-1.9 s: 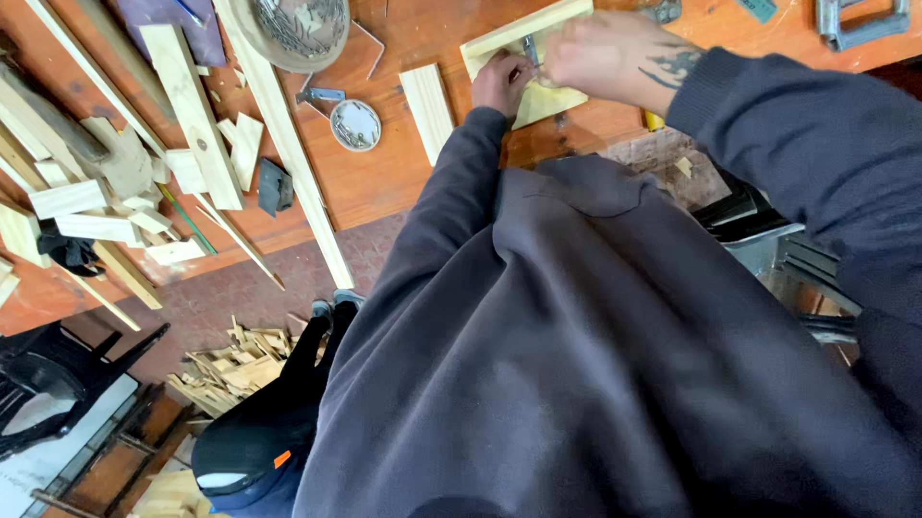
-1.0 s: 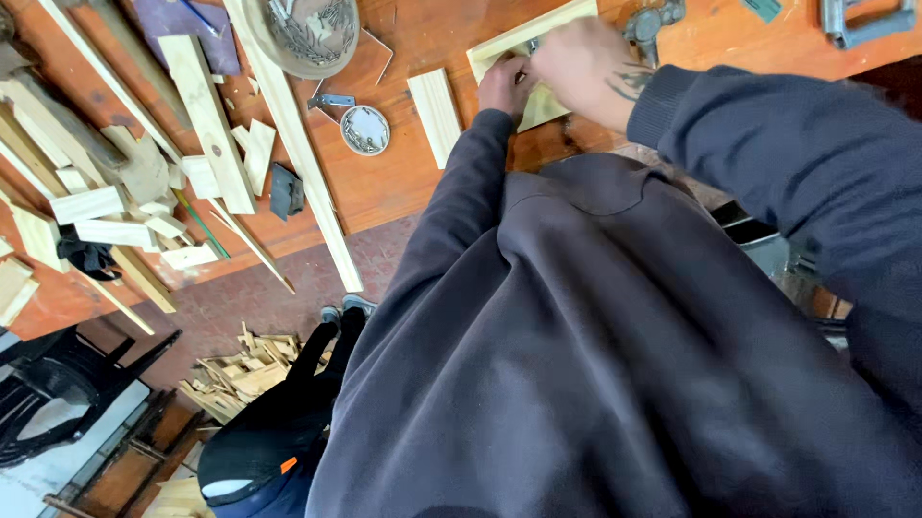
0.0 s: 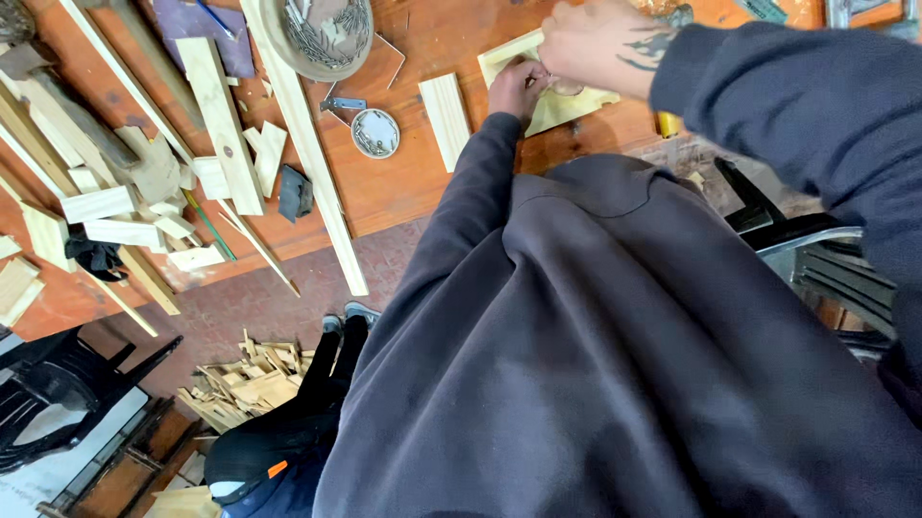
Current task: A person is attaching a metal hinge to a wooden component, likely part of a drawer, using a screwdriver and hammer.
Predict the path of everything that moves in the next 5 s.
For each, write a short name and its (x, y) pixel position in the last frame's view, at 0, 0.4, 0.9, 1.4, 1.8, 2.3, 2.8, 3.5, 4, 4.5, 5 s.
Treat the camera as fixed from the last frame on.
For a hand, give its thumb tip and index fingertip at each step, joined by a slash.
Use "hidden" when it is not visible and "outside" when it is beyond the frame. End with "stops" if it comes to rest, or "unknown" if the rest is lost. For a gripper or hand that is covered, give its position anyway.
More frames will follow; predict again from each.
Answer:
right hand: (566, 54)/(566, 51) (596, 47)/(600, 58) (570, 65)/(576, 77) (583, 49)/(583, 62) (598, 29)/(602, 50) (579, 64)/(583, 96) (609, 54)/(602, 73) (595, 68)/(599, 94) unknown

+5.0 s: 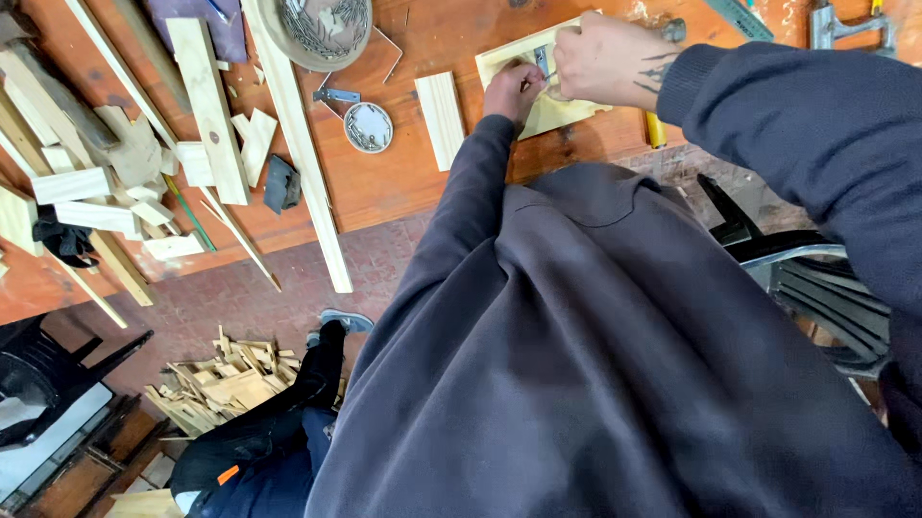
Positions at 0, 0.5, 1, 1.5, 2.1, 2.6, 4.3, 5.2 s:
screwdriver with dark handle: (555, 73) (554, 75) (573, 73) (592, 72) hidden hidden hidden hidden
left hand: (543, 83)/(536, 85) (544, 84)/(542, 85) (542, 89)/(538, 92) (543, 85)/(543, 83) (537, 87)/(540, 82) (534, 85)/(532, 88) (539, 72)/(542, 65) (538, 98)/(540, 77)
right hand: (583, 65)/(580, 81) (584, 62)/(579, 78) (575, 84)/(583, 102) (620, 70)/(620, 44) (568, 88)/(580, 114) (561, 77)/(562, 90) unknown

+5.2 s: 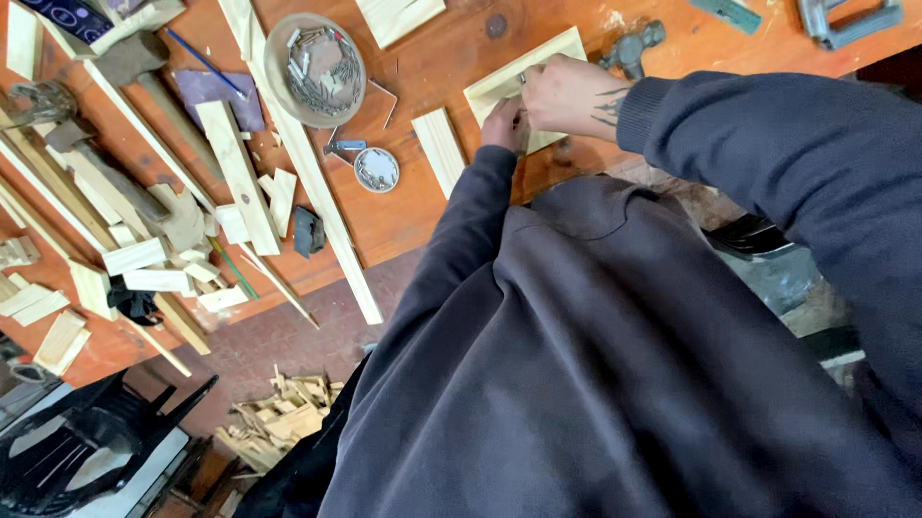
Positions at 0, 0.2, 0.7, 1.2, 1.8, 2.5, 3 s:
right hand: (554, 97)/(571, 114) (558, 79)/(571, 103) (558, 97)/(564, 126) (553, 107)/(558, 128) (535, 107)/(553, 98) (550, 107)/(563, 111) (561, 124)/(573, 123)

